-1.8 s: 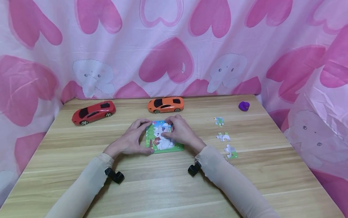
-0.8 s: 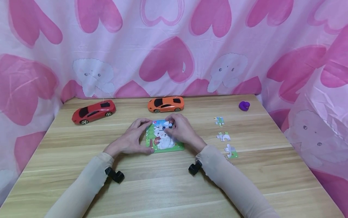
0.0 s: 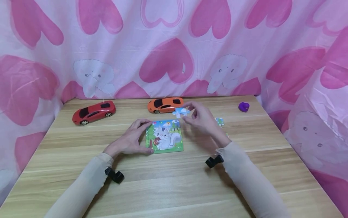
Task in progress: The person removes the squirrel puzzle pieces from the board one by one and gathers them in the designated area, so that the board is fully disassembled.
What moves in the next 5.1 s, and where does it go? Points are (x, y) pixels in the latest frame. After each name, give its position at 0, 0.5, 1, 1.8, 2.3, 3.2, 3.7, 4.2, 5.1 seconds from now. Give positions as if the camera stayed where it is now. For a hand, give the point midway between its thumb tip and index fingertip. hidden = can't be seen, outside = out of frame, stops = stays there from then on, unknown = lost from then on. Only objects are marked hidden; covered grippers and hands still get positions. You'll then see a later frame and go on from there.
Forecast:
blue sky puzzle piece: (182, 113) (202, 109) (206, 112) (203, 121) stops
right hand: (183, 113) (205, 108) (208, 113) (205, 121) (205, 121) (200, 111) (184, 108) (175, 117) (163, 134)

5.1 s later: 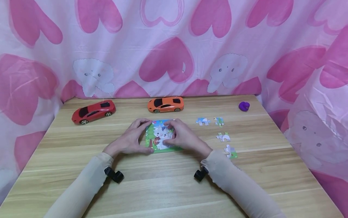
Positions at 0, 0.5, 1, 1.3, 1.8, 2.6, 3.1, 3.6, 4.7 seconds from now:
white squirrel face puzzle piece: (164, 133) (164, 133) (164, 133) (165, 132) (164, 132) (164, 132) (164, 133) (166, 130) (201, 117)
right hand: (163, 134) (163, 136) (162, 135) (162, 135) (163, 133) (165, 132) (165, 132) (167, 128) (204, 117)

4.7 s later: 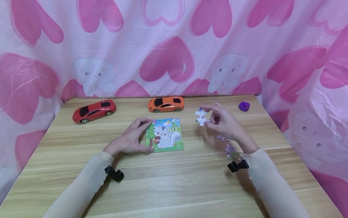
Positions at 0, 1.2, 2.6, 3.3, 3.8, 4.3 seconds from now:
white squirrel face puzzle piece: (201, 117) (206, 136) stops
right hand: (204, 116) (209, 135) (211, 133) (203, 119) (183, 117) (171, 129)

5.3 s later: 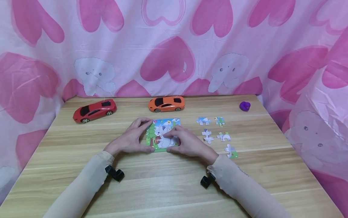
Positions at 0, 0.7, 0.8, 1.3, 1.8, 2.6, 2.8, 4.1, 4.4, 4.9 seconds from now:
white squirrel body puzzle piece: (165, 144) (165, 143) (165, 143) (166, 143) (165, 141) (186, 120) (199, 117) (215, 149) (214, 153) (214, 154)
right hand: (165, 144) (164, 145) (164, 145) (163, 145) (164, 143) (187, 120) (199, 118) (215, 151) (214, 155) (214, 155)

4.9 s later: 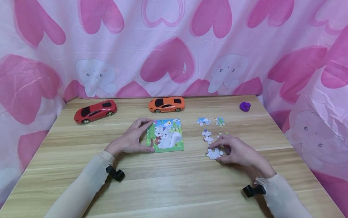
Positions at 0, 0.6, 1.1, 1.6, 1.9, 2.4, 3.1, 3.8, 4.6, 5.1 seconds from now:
right hand: (214, 156) (214, 151) (203, 120) (178, 108) (168, 106) (158, 112) (155, 128) (154, 129) (157, 127) (157, 126)

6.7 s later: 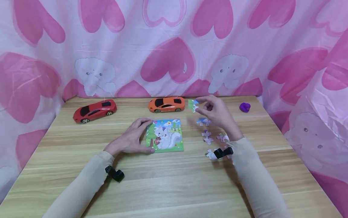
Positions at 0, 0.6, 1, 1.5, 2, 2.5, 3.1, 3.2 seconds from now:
green tree corner puzzle piece: (193, 105) (190, 114) (188, 121) stops
right hand: (196, 105) (194, 115) (191, 121) (190, 122) (190, 123) (190, 119) (183, 107) (180, 107)

